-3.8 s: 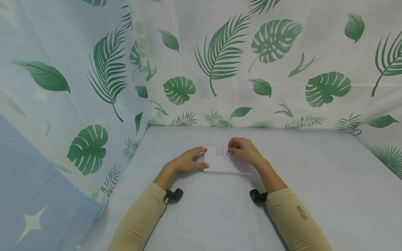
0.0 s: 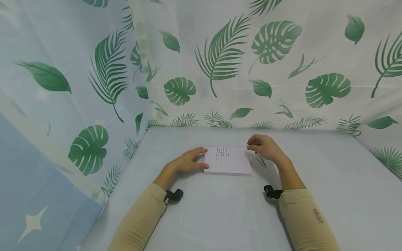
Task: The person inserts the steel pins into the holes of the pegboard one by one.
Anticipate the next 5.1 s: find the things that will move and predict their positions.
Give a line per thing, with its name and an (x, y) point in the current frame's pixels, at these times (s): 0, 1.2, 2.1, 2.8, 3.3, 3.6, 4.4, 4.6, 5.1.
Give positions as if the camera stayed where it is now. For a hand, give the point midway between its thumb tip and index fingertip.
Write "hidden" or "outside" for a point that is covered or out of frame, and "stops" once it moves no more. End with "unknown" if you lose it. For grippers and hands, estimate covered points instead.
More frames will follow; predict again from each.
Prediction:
right hand: (254, 146) (268, 153) (269, 161) stops

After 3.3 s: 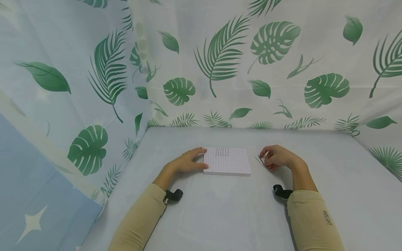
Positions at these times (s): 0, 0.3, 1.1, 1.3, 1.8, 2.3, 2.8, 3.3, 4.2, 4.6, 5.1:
steel pin: (261, 160) (261, 160) (262, 159) (262, 159) (263, 161) (262, 160) (262, 160) (263, 159) (262, 156) (259, 154) (254, 151)
right hand: (267, 161) (268, 161) (271, 163) (271, 163) (269, 162) (269, 162) (269, 161) (269, 161) (269, 155) (267, 151) (261, 147)

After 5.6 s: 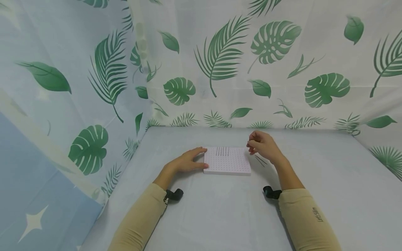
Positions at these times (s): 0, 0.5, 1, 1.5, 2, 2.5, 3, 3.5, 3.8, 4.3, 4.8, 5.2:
steel pin: (248, 149) (243, 149) (238, 149) (235, 150) (232, 151) stops
right hand: (254, 141) (250, 141) (242, 141) (241, 143) (238, 147) (239, 147) (238, 149) stops

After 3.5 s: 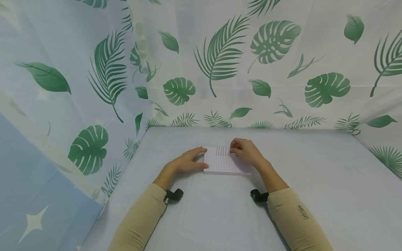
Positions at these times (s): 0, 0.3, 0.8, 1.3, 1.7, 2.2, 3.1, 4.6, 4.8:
right hand: (237, 150) (237, 150) (237, 150) (237, 150) (237, 151) (243, 146) (258, 145) (262, 158) (262, 159)

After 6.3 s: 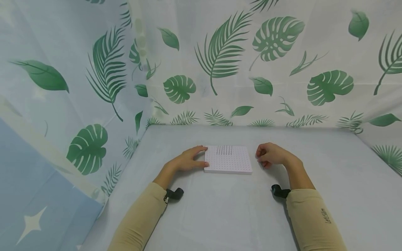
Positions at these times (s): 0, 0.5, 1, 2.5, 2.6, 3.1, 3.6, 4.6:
steel pin: (258, 156) (256, 154) (255, 152) (245, 146) (244, 146) (239, 147) (235, 149) (235, 150)
right hand: (263, 158) (262, 155) (262, 153) (251, 141) (249, 141) (246, 140) (243, 143) (241, 147)

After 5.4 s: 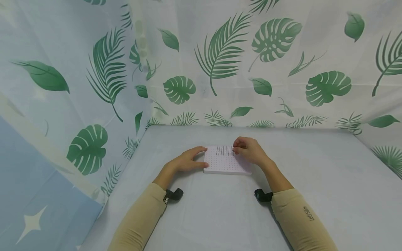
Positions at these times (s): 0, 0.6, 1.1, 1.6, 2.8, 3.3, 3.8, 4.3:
right hand: (240, 148) (240, 148) (240, 149) (240, 149) (249, 143) (255, 143) (259, 146) (263, 150)

